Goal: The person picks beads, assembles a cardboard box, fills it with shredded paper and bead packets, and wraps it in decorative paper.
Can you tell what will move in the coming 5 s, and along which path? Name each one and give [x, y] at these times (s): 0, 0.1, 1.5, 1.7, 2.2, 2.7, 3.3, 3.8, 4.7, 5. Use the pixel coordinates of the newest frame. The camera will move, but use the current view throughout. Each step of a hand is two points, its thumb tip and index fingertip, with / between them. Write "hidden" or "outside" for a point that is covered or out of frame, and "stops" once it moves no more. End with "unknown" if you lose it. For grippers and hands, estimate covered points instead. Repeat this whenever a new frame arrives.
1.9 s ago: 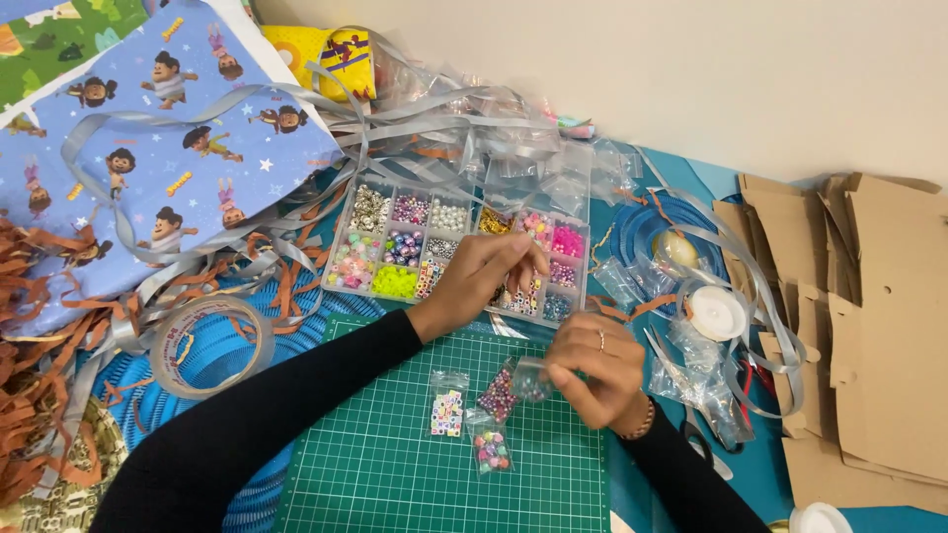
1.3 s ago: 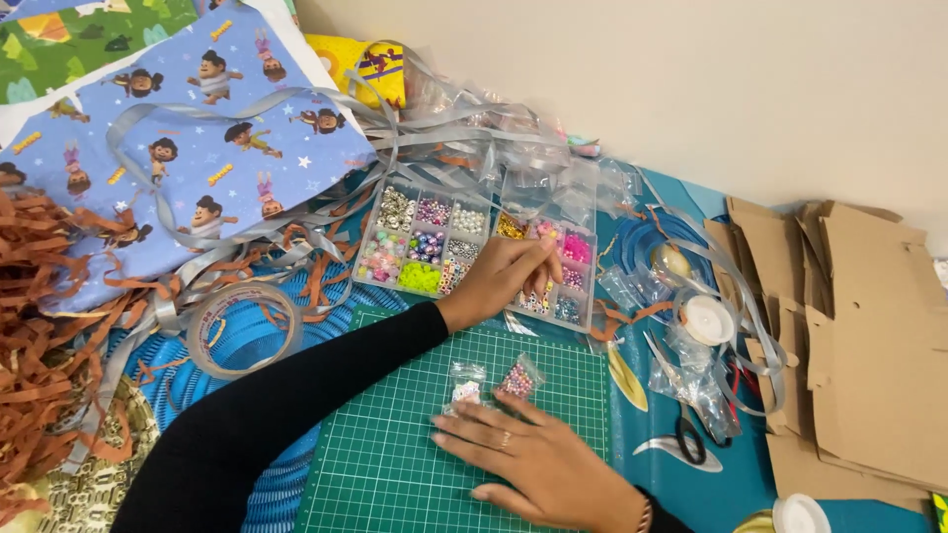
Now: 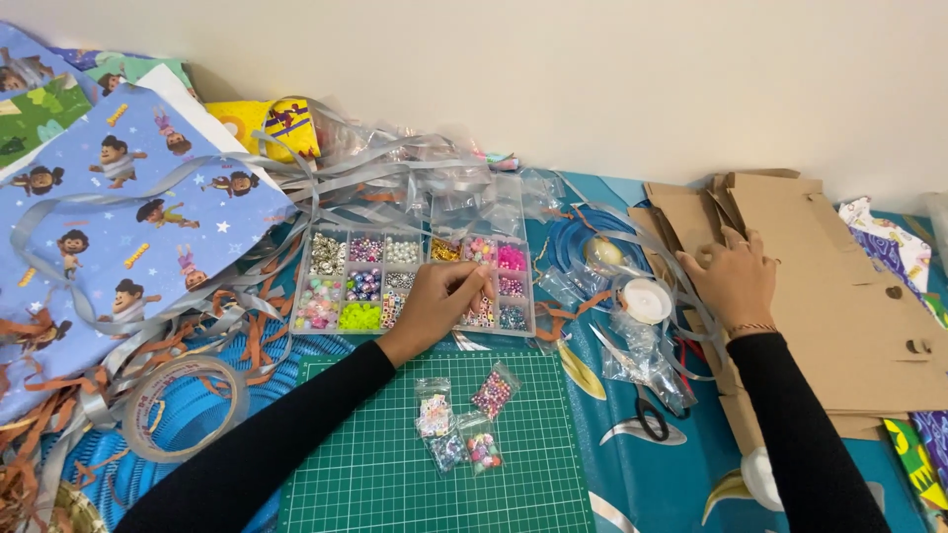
folding cardboard box: [822, 296] [820, 296] [895, 80] [912, 88] [890, 157] [895, 203] hidden hidden [356, 431] [352, 447]
silver ribbon: [689, 296] [689, 296] [822, 241] [817, 235] [800, 217] [649, 350] [636, 365] stops
left hand: [489, 270]/[492, 301] [482, 269]/[493, 301] [486, 277]/[486, 312] [489, 278]/[487, 312] [495, 279]/[493, 308] [600, 284]/[577, 301] [433, 205]/[376, 103] [213, 222]/[81, 101] outside outside
right hand: [680, 252]/[700, 256] [679, 251]/[688, 248] [939, 26]/[922, 53] [919, 35]/[889, 59] [868, 59]/[884, 73] [877, 58]/[873, 79] [466, 242]/[425, 197] [529, 348]/[544, 341] [537, 479]/[502, 478] [527, 486]/[510, 477]

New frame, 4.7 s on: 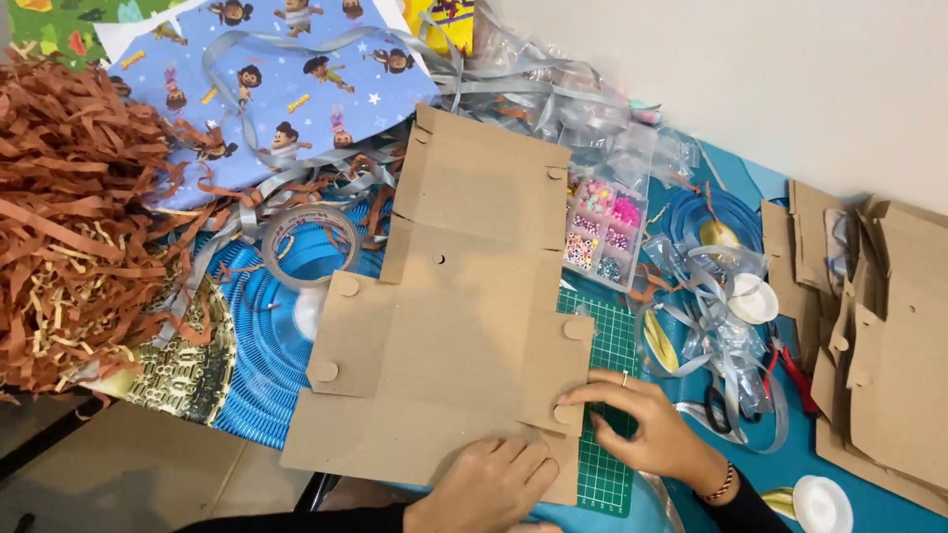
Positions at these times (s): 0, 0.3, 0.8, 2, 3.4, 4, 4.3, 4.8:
folding cardboard box: [459, 303] [460, 309] [483, 285] [494, 275] [479, 298] [480, 307] [504, 295] [496, 311]
left hand: [558, 504]/[529, 480] [550, 498]/[530, 500] [539, 375]/[501, 410] [545, 386]/[528, 403] [581, 261]/[545, 264] [557, 280]/[553, 282] [555, 339]/[553, 334] [538, 372]/[554, 360]
right hand: [592, 414]/[562, 399] [583, 415]/[570, 401] [565, 413]/[556, 402] [554, 407]/[547, 398] [577, 343]/[579, 336] [583, 352]/[591, 351] [582, 349]/[584, 349] [570, 364]/[569, 357]

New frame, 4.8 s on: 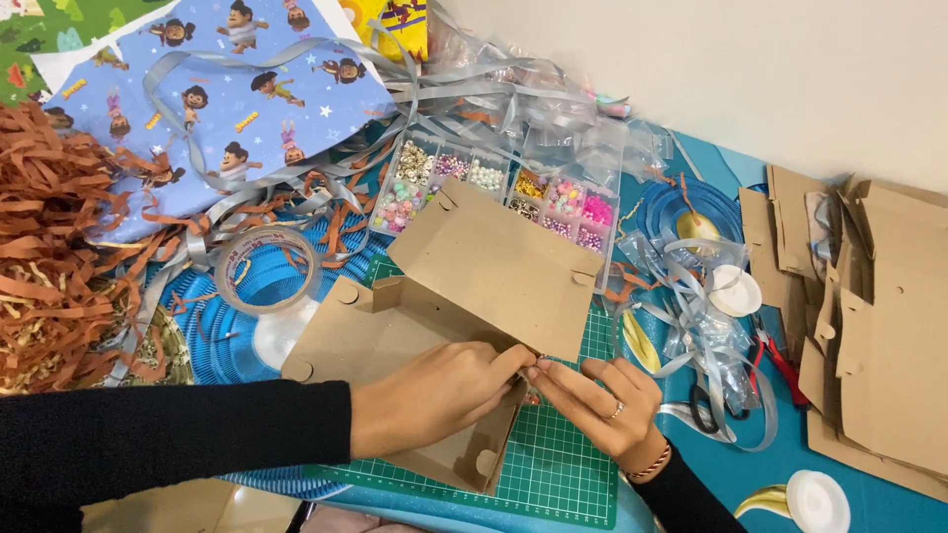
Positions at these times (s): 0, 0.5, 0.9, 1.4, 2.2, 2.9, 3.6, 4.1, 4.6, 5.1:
folding cardboard box: [459, 326] [467, 342] [406, 364] [336, 352] [349, 384] [339, 367] [333, 384] [342, 383] [353, 375] [376, 365]
left hand: [506, 387]/[523, 373] [466, 363]/[477, 321] [328, 342]/[310, 246] [270, 387]/[205, 345] [407, 512]/[356, 514] [459, 491]/[484, 442] [472, 470]/[506, 402] [469, 477]/[531, 439] [476, 461]/[522, 393] [456, 496]/[484, 423]
right hand: [538, 377]/[535, 370] [537, 393]/[555, 389] [526, 356]/[527, 353] [484, 485]/[430, 455] [473, 469]/[500, 448] outside [499, 487]/[495, 469] [505, 465]/[508, 472] [522, 454]/[510, 436] [535, 422]/[525, 408]

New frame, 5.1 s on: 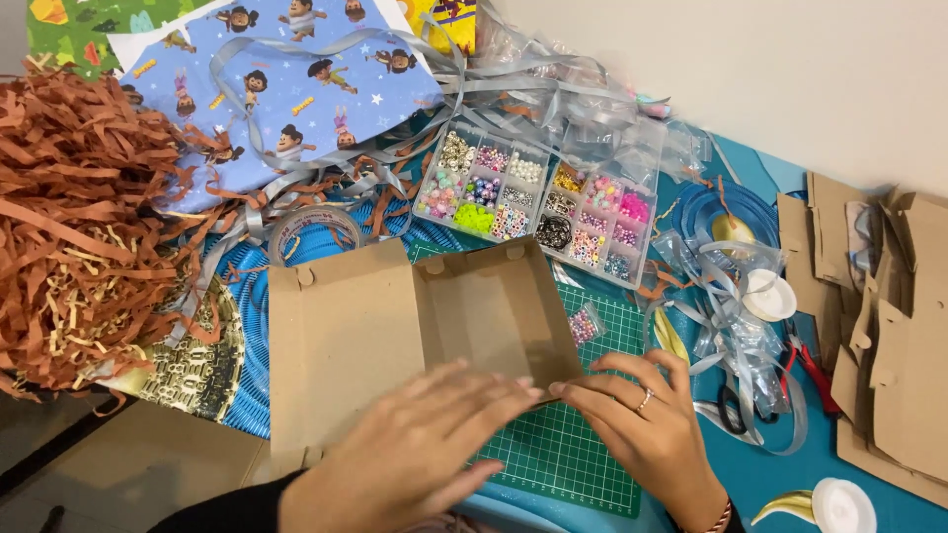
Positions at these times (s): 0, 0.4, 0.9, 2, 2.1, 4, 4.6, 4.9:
folding cardboard box: [422, 341] [423, 336] [451, 342] [455, 349] [454, 347] [565, 303] [584, 335] [583, 330]
left hand: [497, 466]/[528, 398] [454, 411]/[445, 414] [494, 414]/[473, 426] [474, 459]/[504, 415] [476, 461]/[500, 417] [447, 363]/[457, 372] [221, 396]/[178, 325] [129, 338]/[110, 313]
right hand: [573, 404]/[564, 390] [500, 434]/[492, 439] [493, 433]/[490, 441] [504, 422]/[518, 415] [502, 422]/[512, 406] [460, 440]/[478, 430] [476, 431]/[492, 375] [473, 411]/[472, 382]

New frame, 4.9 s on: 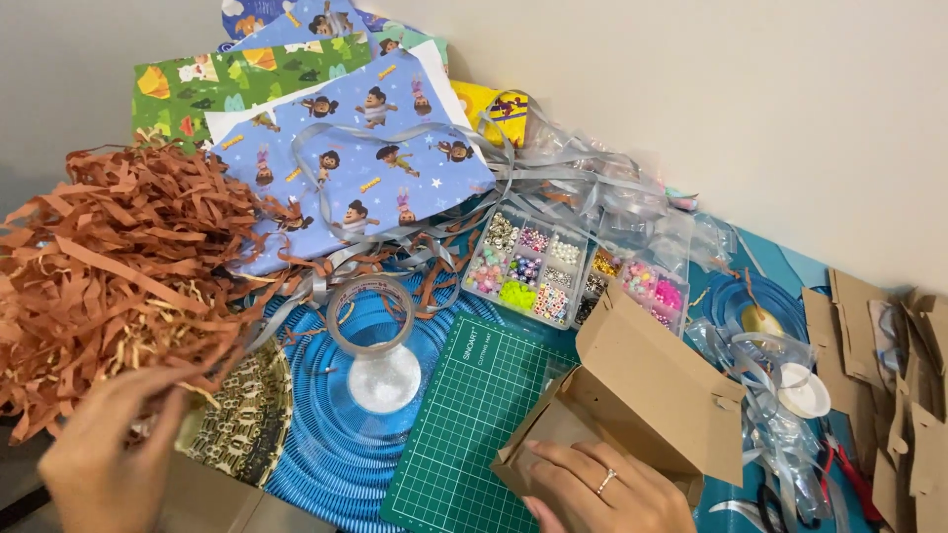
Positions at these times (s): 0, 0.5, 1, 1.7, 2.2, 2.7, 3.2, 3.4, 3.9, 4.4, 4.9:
folding cardboard box: [625, 415] [633, 413] [633, 413] [633, 413] [633, 413] [633, 413] [633, 413] [633, 413] [633, 413] [633, 413] [653, 446]
large pile of shredded paper: [121, 289] [154, 288] [164, 273] [171, 284] [174, 272] [175, 277] [172, 271] [175, 272] [197, 263] [202, 283] [209, 294]
clump of shredded paper: hidden hidden hidden [304, 331] [284, 377] [294, 420] [803, 385] [657, 427] [583, 491] [613, 520] [613, 520]
left hand: [191, 394]/[179, 368] [209, 356]/[113, 299] [190, 374]/[179, 289] [255, 318]/[263, 303] [218, 341]/[249, 343] [270, 352]/[288, 344] [245, 350]/[255, 317] [224, 335]/[255, 311] [213, 338]/[226, 326] [204, 368]/[214, 289] [250, 324]/[212, 262]
right hand: [525, 497]/[526, 466] [316, 432]/[324, 350] [231, 344]/[263, 345] [294, 366]/[307, 385] [306, 417]/[323, 424] [319, 439]/[284, 449] outside outside outside [754, 491]/outside [746, 454]/[730, 460]

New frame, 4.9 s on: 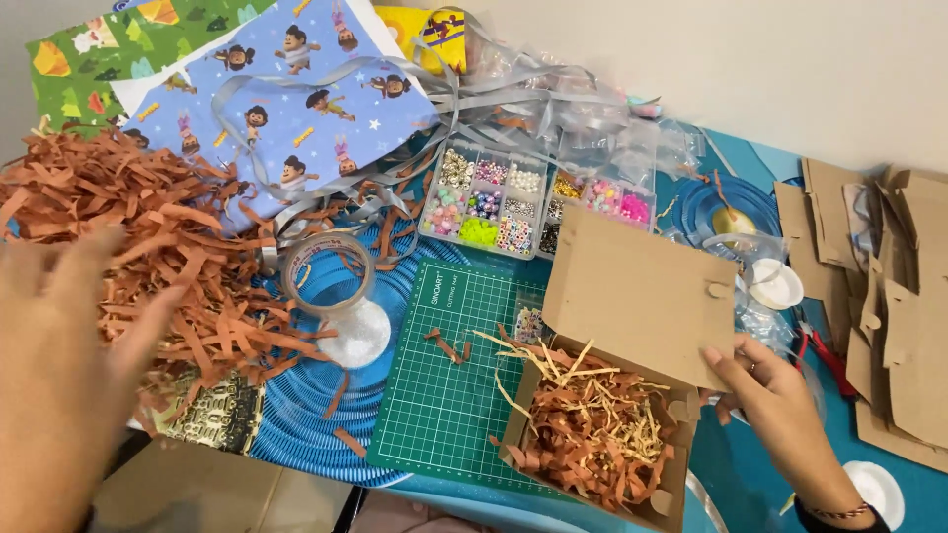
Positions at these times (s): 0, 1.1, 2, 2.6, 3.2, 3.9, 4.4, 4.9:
folding cardboard box: [622, 355] [474, 309] [412, 310] stops
large pile of shredded paper: [133, 259] [133, 259] [133, 259] [133, 259] [90, 264] [70, 267] [66, 261] [115, 258]
clump of shredded paper: [590, 426] [463, 389] [454, 375] [459, 371] [378, 404] stops
clump of shredded paper: hidden hidden hidden hidden hidden [230, 309] [230, 304] [299, 321]
left hand: [181, 294]/[120, 234] [446, 387]/[480, 344] [456, 443]/[433, 352] [455, 469]/[436, 389] [212, 387]/[217, 292] [269, 322]/[228, 266] [249, 275]/[247, 237] [167, 223]/[189, 226]
right hand: [711, 349]/[698, 357] [601, 295]/[603, 270] [477, 436]/[463, 365] [490, 456]/[493, 409] [535, 376]/[530, 378] [245, 313]/[262, 303] [267, 330]/[265, 304] [358, 297]/[326, 323]

